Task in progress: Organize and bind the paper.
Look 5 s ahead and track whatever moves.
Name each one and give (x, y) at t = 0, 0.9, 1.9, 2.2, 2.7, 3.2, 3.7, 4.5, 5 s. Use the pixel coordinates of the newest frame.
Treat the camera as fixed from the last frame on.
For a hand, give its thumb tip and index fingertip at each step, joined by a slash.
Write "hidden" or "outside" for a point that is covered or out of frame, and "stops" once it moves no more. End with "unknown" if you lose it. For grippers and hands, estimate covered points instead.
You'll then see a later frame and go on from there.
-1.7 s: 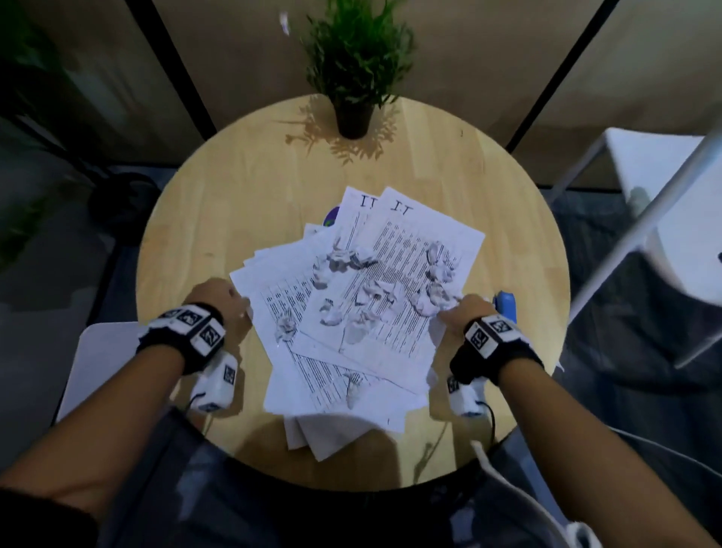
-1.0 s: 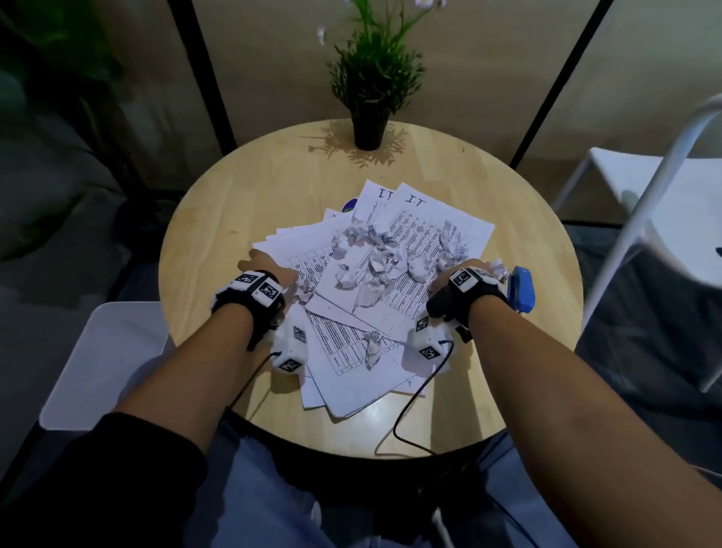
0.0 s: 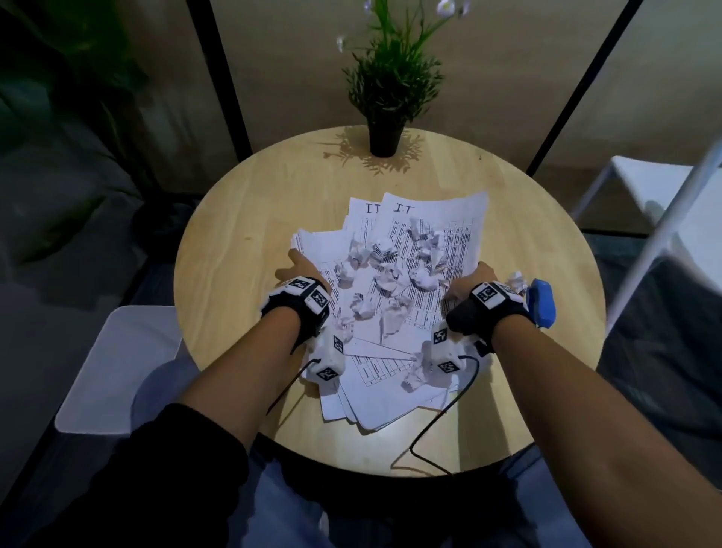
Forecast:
stack of printed sheets: (386, 305) (382, 284) (422, 119) (416, 169) (439, 92) (413, 167) (414, 177) (413, 188) (418, 185)
left hand: (321, 279)/(285, 261) (341, 257)/(324, 231) (365, 128)/(316, 108) (362, 140)/(330, 98) (364, 34)/(323, 9) (370, 139)/(341, 117) (360, 152)/(334, 117) (340, 123)/(328, 95) (348, 117)/(338, 90)
right hand: (451, 293)/(468, 282) (424, 288)/(448, 264) (458, 144)/(475, 131) (464, 147)/(489, 118) (477, 119)/(496, 98) (447, 167)/(468, 142) (461, 165)/(474, 151) (526, 117)/(521, 113) (546, 53)/(527, 63)

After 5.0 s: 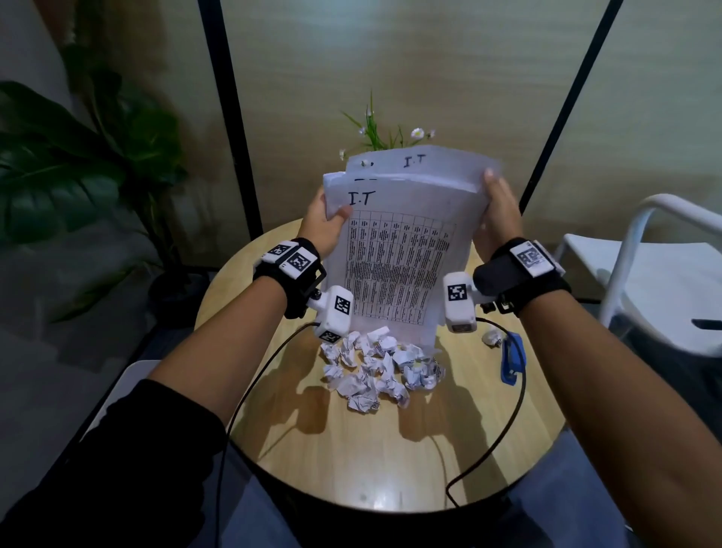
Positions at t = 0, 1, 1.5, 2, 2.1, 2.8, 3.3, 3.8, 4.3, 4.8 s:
stack of printed sheets: (400, 251) (395, 251) (390, 245) (395, 242) (390, 255) (397, 223) (389, 258) (395, 242) (389, 245) (393, 240)
left hand: (349, 204)/(341, 187) (351, 212)/(340, 194) (344, 215)/(339, 189) (341, 206)/(331, 189) (343, 230)/(336, 211) (343, 211)/(337, 195) (334, 257)/(331, 233) (336, 236)/(332, 216) (336, 257)/(331, 245) (341, 204)/(340, 183)
right hand: (478, 167)/(470, 172) (441, 232)/(448, 212) (441, 226)/(440, 210) (452, 210)/(460, 200) (441, 238)/(448, 222) (443, 214)/(452, 203) (427, 257)/(436, 240) (435, 234)/(440, 223) (418, 255)/(426, 245) (440, 211)/(446, 198)

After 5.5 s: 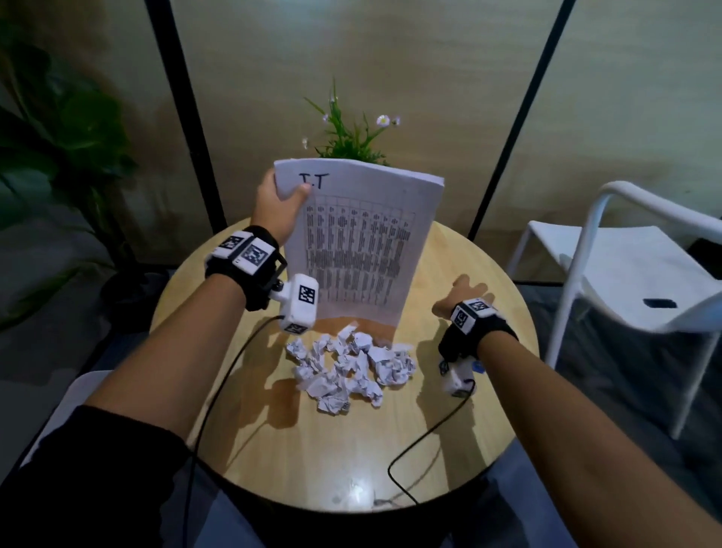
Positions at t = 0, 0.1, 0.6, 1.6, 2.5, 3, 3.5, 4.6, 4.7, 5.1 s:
stack of printed sheets: (354, 243) (351, 240) (353, 240) (351, 241) (349, 242) (356, 240) (363, 241) (353, 208) (354, 209) (345, 212)
blue stapler: (478, 366) (477, 360) (468, 330) (358, 139) (297, 143) (264, 140) (273, 133) (436, 261) (425, 295) (418, 342)
left hand: (306, 183)/(293, 171) (301, 180)/(288, 169) (305, 181)/(293, 167) (307, 182)/(300, 170) (311, 192)/(316, 179) (297, 189)/(304, 181) (311, 201)/(308, 197) (302, 162)/(303, 167) (304, 157)/(301, 171) (294, 156)/(290, 162)
right hand: (438, 308)/(462, 285) (457, 323)/(485, 296) (470, 349)/(486, 344) (322, 144)/(340, 135) (283, 150)/(303, 143) (270, 161)/(272, 145) (271, 152)/(282, 133) (424, 255)/(446, 267) (413, 294)/(434, 299) (404, 304)/(427, 305)

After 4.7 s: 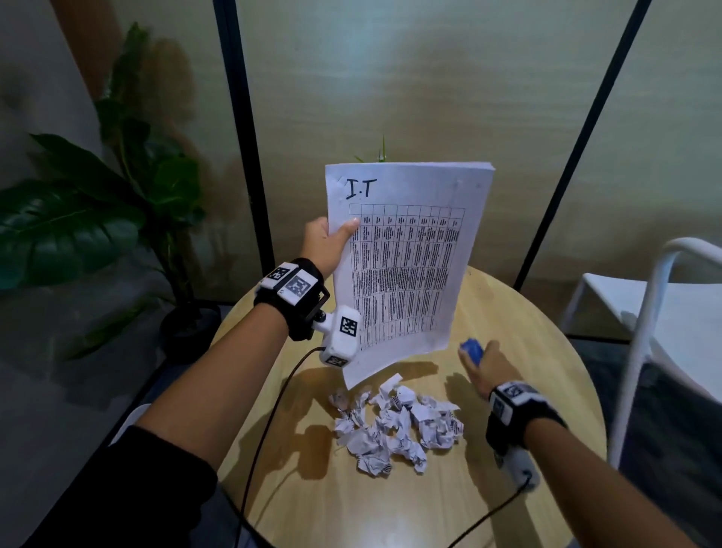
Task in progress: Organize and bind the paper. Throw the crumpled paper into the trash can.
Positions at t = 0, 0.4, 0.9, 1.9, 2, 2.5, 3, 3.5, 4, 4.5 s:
stack of printed sheets: (404, 266) (395, 268) (420, 261) (454, 288) (451, 290) (450, 293) stops
blue stapler: (473, 353) (464, 402) (475, 401) stops
wad of crumpled paper: hidden hidden hidden hidden hidden hidden (441, 427) (421, 424) (428, 424) (435, 417)
left hand: (359, 219)/(355, 230) (350, 217)/(346, 223) (377, 210)/(375, 212) (424, 307)/(424, 303) (420, 313)/(423, 300) (414, 320)/(409, 311) (372, 379)/(367, 371) (367, 470)/(357, 382) (393, 468)/(368, 393) (371, 439)/(370, 407)
right hand: (459, 350)/(483, 357) (450, 361)/(474, 363) (465, 311)/(462, 307) (497, 299)/(499, 306) (492, 304)/(501, 305) (491, 314)/(498, 319) (450, 380)/(447, 373) (418, 470)/(417, 398) (421, 446)/(427, 417) (429, 435)/(432, 410)

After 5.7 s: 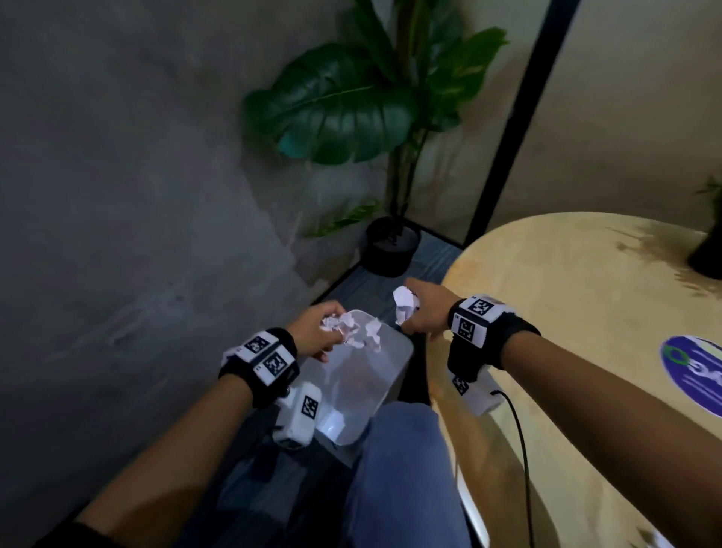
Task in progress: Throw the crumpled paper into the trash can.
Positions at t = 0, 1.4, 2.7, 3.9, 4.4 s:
bunch of crumpled paper: outside outside outside (685, 539) (654, 493)
handful of crumpled paper scraps: (347, 329) (350, 406) stops
left hand: (344, 334)/(346, 325) (377, 339)/(378, 331) outside/(681, 510) outside/(662, 504) (661, 520)/(631, 493)
right hand: (402, 326)/(405, 302) (451, 346)/(441, 334) outside outside outside

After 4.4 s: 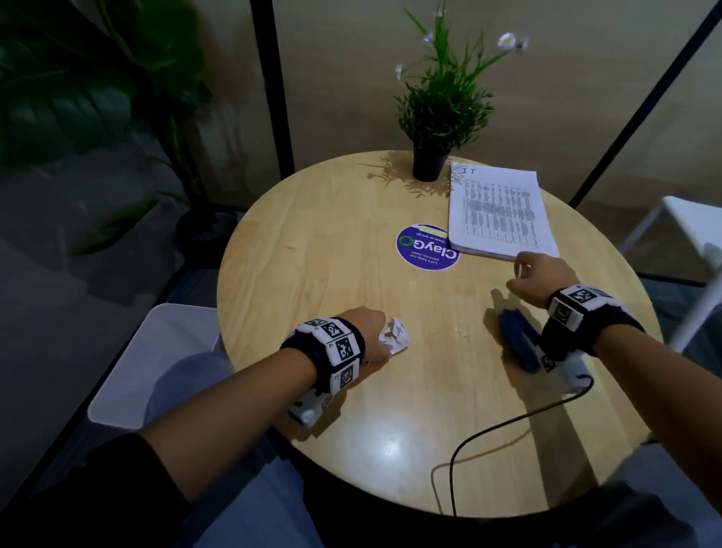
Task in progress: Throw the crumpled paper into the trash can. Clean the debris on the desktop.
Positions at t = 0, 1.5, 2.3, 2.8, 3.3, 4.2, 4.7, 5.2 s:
bunch of crumpled paper: (393, 336) (157, 370) (177, 375) hidden hidden hidden hidden hidden
left hand: (390, 349)/(376, 342) (157, 371)/(141, 387) (167, 352)/(161, 338) (193, 295)/(194, 282) (292, 262)/(292, 249) (429, 374)/(397, 316) (382, 304)/(353, 266) (412, 293)/(386, 256)
right hand: (515, 285)/(517, 280) (136, 325)/(140, 304) (212, 294)/(207, 288) (306, 330)/(318, 290) (400, 351)/(426, 305) (414, 366)/(434, 323) (450, 312)/(482, 282) (424, 290)/(454, 255)

